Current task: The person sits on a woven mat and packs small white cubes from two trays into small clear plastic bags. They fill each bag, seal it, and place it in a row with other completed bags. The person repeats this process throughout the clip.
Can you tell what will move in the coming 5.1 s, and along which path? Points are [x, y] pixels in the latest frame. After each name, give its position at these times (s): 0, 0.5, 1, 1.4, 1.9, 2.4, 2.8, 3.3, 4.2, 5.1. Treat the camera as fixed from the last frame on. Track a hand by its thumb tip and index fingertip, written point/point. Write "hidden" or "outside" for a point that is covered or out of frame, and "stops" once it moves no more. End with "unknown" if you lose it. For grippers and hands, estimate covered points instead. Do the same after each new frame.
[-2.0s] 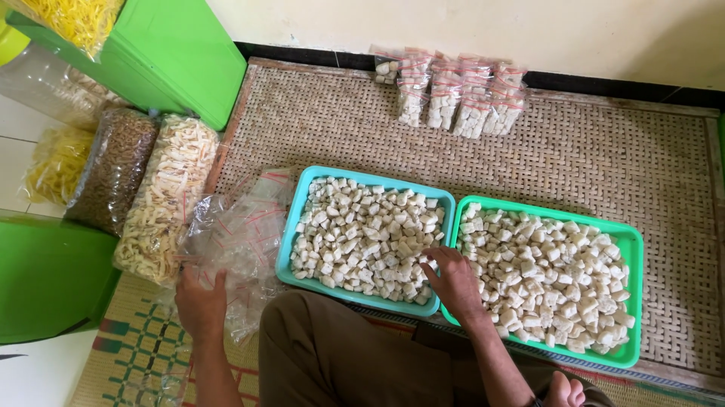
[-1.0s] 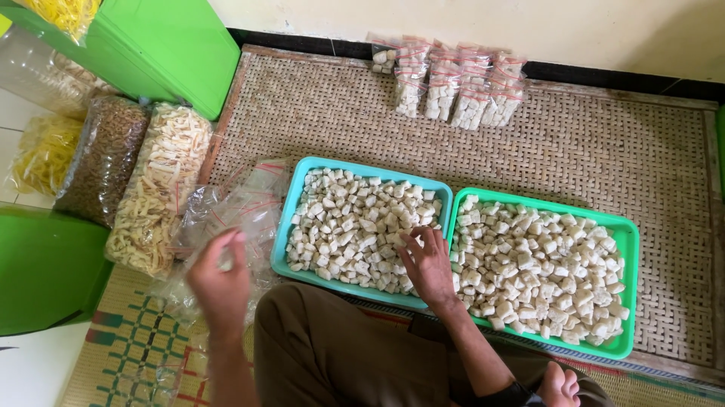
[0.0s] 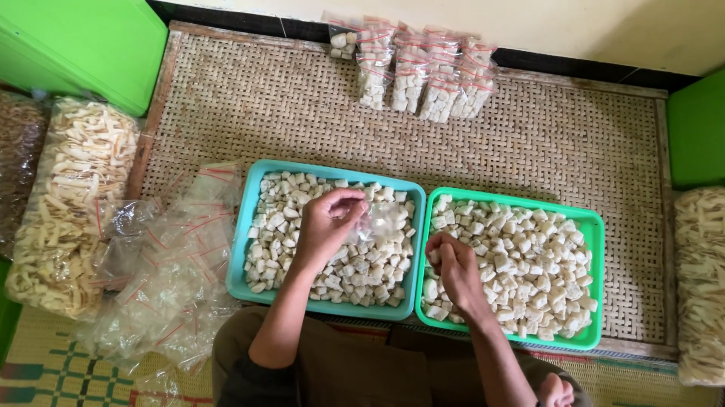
small clear zip bag with red stripe: [379, 222] [396, 230] [409, 242] [414, 240] [413, 238] [421, 248] [420, 251] [414, 242] [406, 223] [350, 193]
small white cube: [435, 257] [444, 256] [453, 256] [448, 257] [459, 234] [438, 243] [417, 252] [406, 242] [388, 225] [338, 204]
left hand: [364, 209]/[365, 196] [389, 220]/[388, 213] [419, 247]/[420, 206] [421, 254]/[420, 206] [407, 249]/[418, 210] [420, 262]/[430, 217] [426, 269]/[436, 218] [418, 257]/[428, 219] [376, 224]/[387, 203] [313, 185]/[334, 183]
right hand: [437, 251]/[423, 258] [395, 261]/[404, 251] [431, 239]/[431, 243] [428, 237]/[428, 242] [486, 247]/[448, 218] [446, 254]/[445, 236] [435, 273]/[434, 247] [422, 250]/[421, 244] [422, 237]/[420, 233] [423, 227]/[420, 219]

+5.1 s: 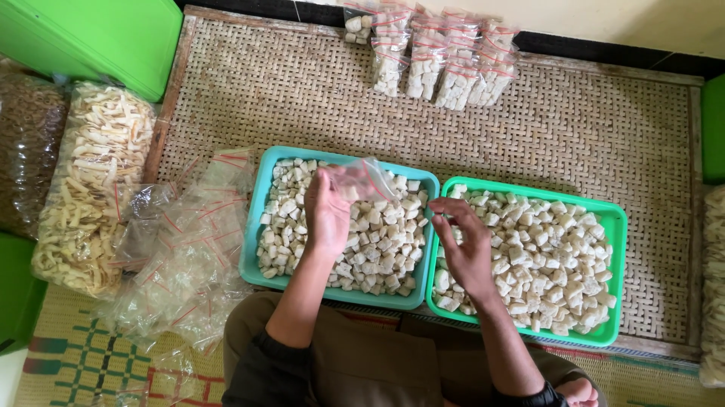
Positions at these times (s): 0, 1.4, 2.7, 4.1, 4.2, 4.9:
small clear zip bag with red stripe: [360, 181] [391, 196] [416, 213] [425, 214] [424, 219] [419, 216]
small white cube: [348, 192] [375, 205] hidden hidden hidden hidden
small white cube: hidden [442, 213] [422, 219] [408, 220] [402, 218] [360, 188]
left hand: [323, 172]/[344, 170] [354, 178]/[375, 184] [413, 207]/[409, 199] [403, 191]/[428, 193] [402, 192]/[427, 194] [400, 195]/[411, 198]
right hand: [434, 217]/[431, 209] [440, 224]/[448, 216] [417, 236]/[420, 215] [432, 241]/[420, 230] [429, 245]/[416, 232] [419, 241]/[406, 213]

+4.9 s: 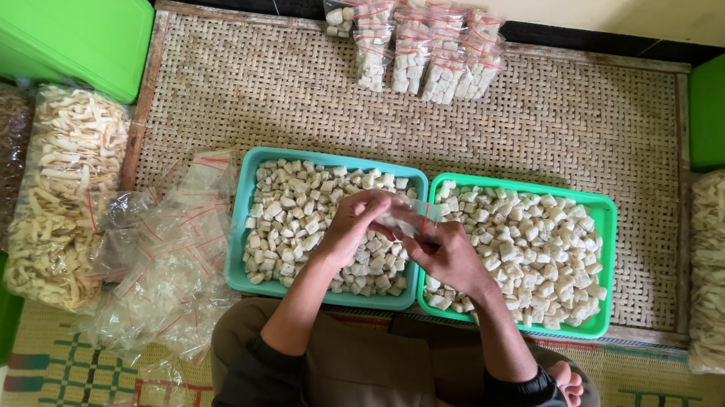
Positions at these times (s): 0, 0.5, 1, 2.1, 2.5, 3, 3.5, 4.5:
small clear zip bag with red stripe: [408, 217] [330, 163] [332, 159] [394, 199] [402, 210] stops
small white cube: [345, 190] [314, 169] [315, 166] [373, 196] hidden hidden hidden hidden
small white cube: hidden hidden hidden [432, 206] [411, 210] stops
left hand: [387, 195]/[399, 198] [302, 154]/[319, 151] [298, 153]/[321, 150] [364, 174]/[384, 178] [395, 198]/[404, 190] [400, 211]/[412, 198] [398, 199]/[409, 181] [397, 208]/[399, 208]
right hand: [408, 243]/[393, 215] [400, 218]/[395, 208] [371, 211]/[366, 199] [435, 217]/[446, 203] [431, 215]/[438, 210] [428, 214]/[428, 200] [420, 230]/[429, 205] [426, 227]/[430, 216]

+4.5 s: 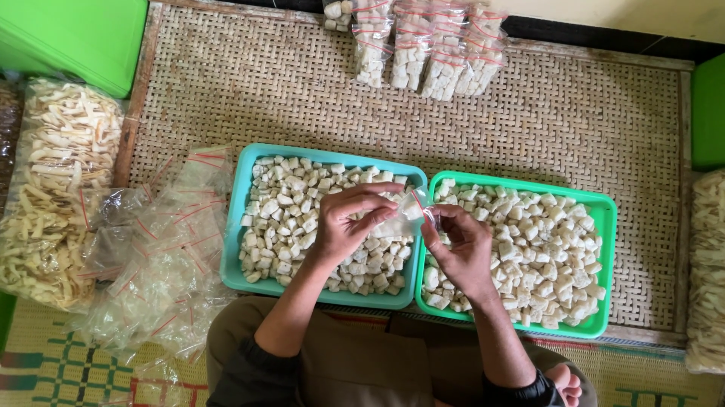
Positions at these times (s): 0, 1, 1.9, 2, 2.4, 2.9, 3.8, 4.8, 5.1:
small clear zip bag with red stripe: [404, 213] [406, 218] [412, 215] [413, 214] [414, 216] [417, 218] [415, 211] stops
left hand: [394, 208]/[396, 208] [401, 225]/[410, 187] [392, 208]/[402, 204] [393, 209]/[401, 206] [393, 208]/[397, 204] [393, 205]/[399, 200] [398, 206]/[404, 200] [401, 213]/[407, 207] [402, 215]/[409, 203]
right hand: [424, 227]/[428, 216] [430, 228]/[418, 224] [427, 225]/[416, 214] [425, 226]/[415, 210] [425, 226]/[422, 228] [414, 243]/[415, 215] [428, 220]/[416, 212] [416, 232]/[424, 222] [421, 221]/[423, 220]

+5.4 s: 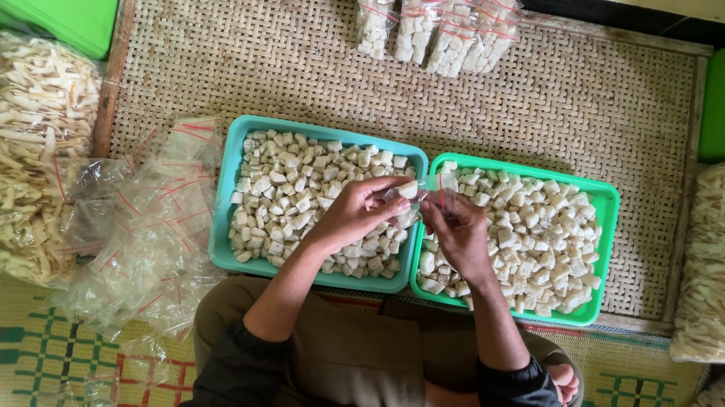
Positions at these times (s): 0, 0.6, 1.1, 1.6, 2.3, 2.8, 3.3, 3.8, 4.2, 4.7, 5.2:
small clear zip bag with red stripe: [421, 197] [410, 213] [399, 220] [397, 204] [337, 155] [371, 175] [402, 194] [403, 206] [412, 211] [403, 219] [398, 226]
small white cube: [408, 190] hidden hidden hidden [317, 168] [358, 192] hidden hidden hidden hidden hidden
small white cube: hidden hidden hidden hidden hidden hidden [447, 196] [436, 202] [427, 201] hidden hidden
left hand: [408, 208]/[416, 184] [405, 207]/[411, 205] [400, 221]/[406, 210] [405, 231]/[411, 171] [369, 178]/[347, 130] [337, 148]/[395, 156] [393, 199]/[414, 192] [407, 212]/[424, 184] [408, 207]/[416, 214] [410, 207]/[402, 230] [402, 206]/[391, 231]
right hand: [427, 206]/[422, 205] [409, 222]/[400, 215] [407, 239]/[393, 218] [403, 220]/[400, 215] [408, 190]/[406, 179] [403, 190]/[402, 184] [459, 200]/[451, 192] [447, 209]/[447, 196] [438, 217]/[433, 191] [413, 248]/[405, 209] [404, 255]/[392, 223]

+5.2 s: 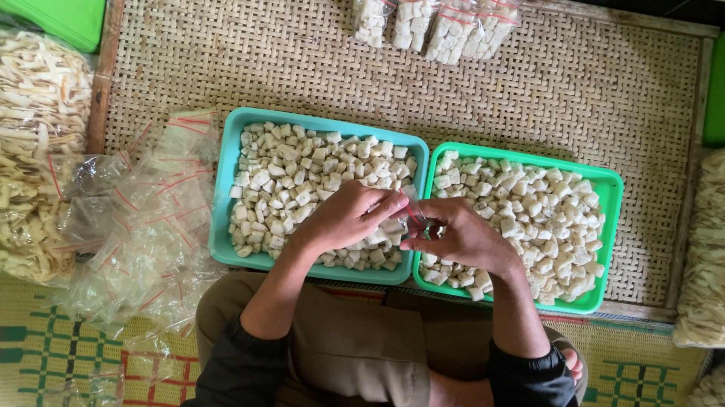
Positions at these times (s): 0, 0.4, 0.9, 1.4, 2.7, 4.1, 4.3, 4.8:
small clear zip bag with red stripe: [399, 217] [390, 214] [392, 211] [347, 150] [399, 195] [397, 193] [399, 194] [411, 198]
small white cube: hidden hidden [372, 212] [357, 157] hidden hidden hidden hidden
small white cube: hidden hidden hidden hidden [436, 189] [390, 191] [398, 202] [409, 207]
left hand: [403, 197]/[392, 223] [391, 183]/[402, 202] [391, 245]/[416, 181] [358, 179]/[347, 125] [384, 189]/[401, 201] [395, 203]/[392, 174] [386, 190]/[385, 186] [397, 196]/[401, 196]
right hand: [406, 247]/[393, 214] [400, 241]/[390, 217] [404, 233]/[393, 207] [420, 189]/[423, 165] [438, 196]/[449, 190] [427, 197]/[431, 190] [417, 201]/[428, 183] [428, 197]/[439, 195]

